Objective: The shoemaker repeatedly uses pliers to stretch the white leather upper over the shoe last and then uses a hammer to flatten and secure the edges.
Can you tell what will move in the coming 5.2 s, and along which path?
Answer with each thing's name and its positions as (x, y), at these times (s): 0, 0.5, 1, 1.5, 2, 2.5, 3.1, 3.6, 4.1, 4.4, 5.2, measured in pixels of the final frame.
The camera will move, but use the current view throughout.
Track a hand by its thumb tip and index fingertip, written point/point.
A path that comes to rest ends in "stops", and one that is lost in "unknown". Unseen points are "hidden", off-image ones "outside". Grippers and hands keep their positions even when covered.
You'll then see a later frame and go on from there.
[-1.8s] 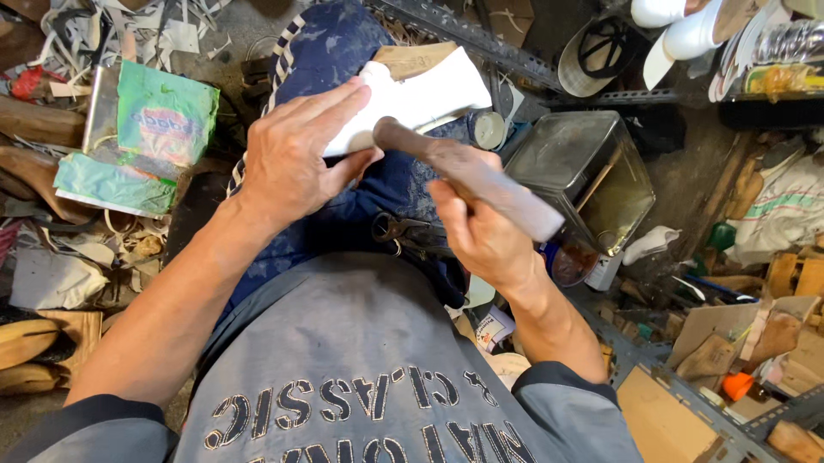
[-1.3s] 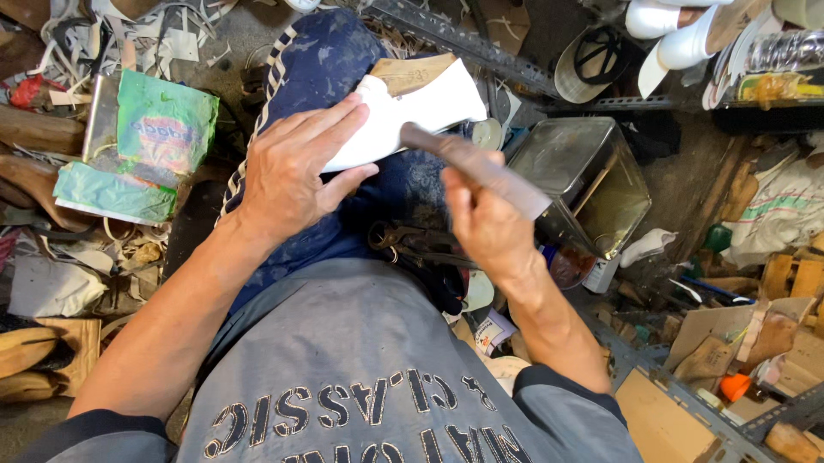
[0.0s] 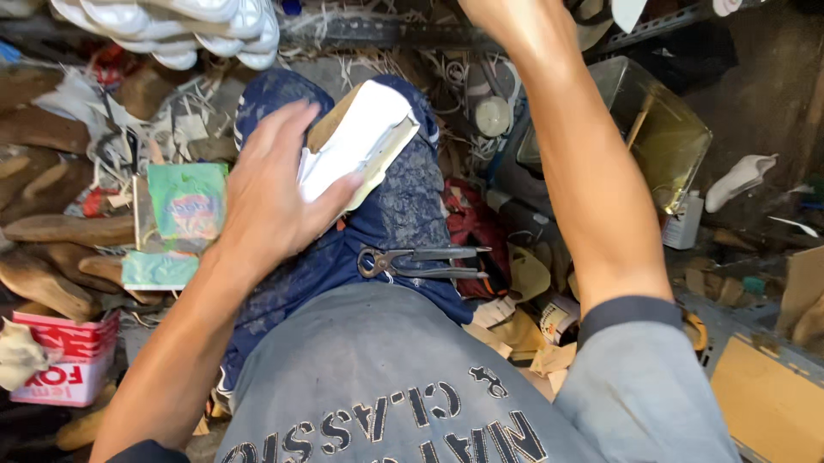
white leather shoe on wooden last: (357, 144) (356, 184) (339, 231) (313, 160) (316, 190) (311, 189) (322, 199) (326, 207) (324, 200) (324, 200) (335, 174)
left hand: (361, 187)/(317, 114) (369, 229)/(355, 131) (371, 266)/(209, 236) (290, 210)/(250, 169) (307, 232)/(269, 192) (296, 238)/(317, 223) (310, 236)/(296, 212) (326, 255)/(317, 218) (317, 224)/(311, 215) (313, 206)/(303, 204) (303, 182)/(274, 135)

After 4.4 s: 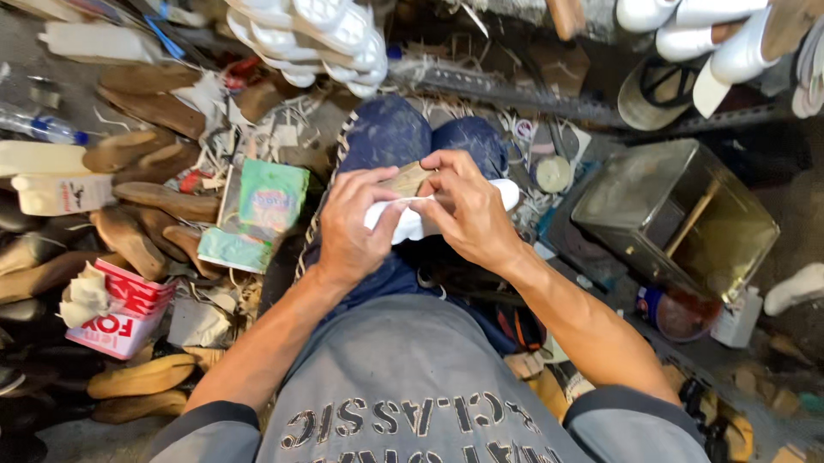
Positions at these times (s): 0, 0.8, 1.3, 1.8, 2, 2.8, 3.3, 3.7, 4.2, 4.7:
white leather shoe on wooden last: (415, 203) (424, 185) (421, 176) stops
small metal tack: hidden hidden hidden hidden hidden outside (477, 129) (433, 202) stops
left hand: (405, 206)/(397, 203) (397, 186)/(382, 144) (389, 180)/(373, 147) (394, 181)/(379, 144) (394, 180)/(379, 143) (396, 180)/(384, 142) (399, 180)/(379, 136) (410, 190)/(388, 145) stops
right hand: (417, 206)/(427, 201) outside outside outside outside outside (486, 141)/(485, 142) (441, 205)/(442, 212) stops

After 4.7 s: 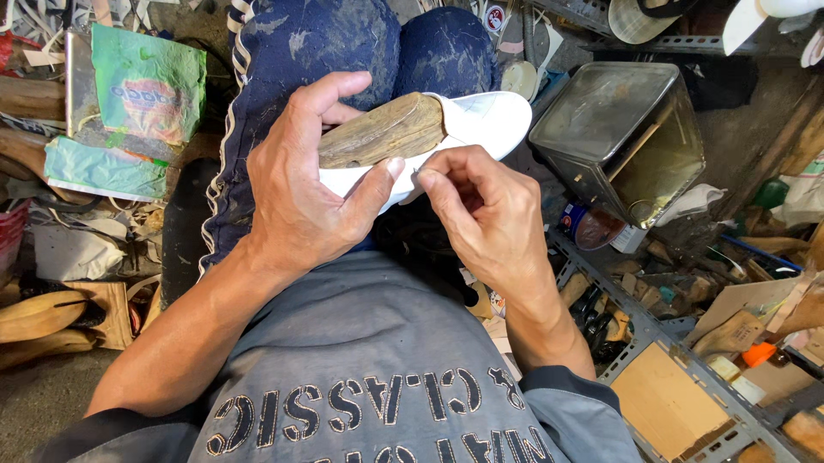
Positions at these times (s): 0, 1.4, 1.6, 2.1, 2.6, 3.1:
white leather shoe on wooden last: (416, 141) (410, 126) (411, 126) (410, 124) stops
left hand: (393, 166)/(357, 87) (368, 136)/(337, 53) (369, 135)/(338, 52) (370, 131)/(338, 48) stops
right hand: (427, 181)/(429, 186) outside outside outside outside outside

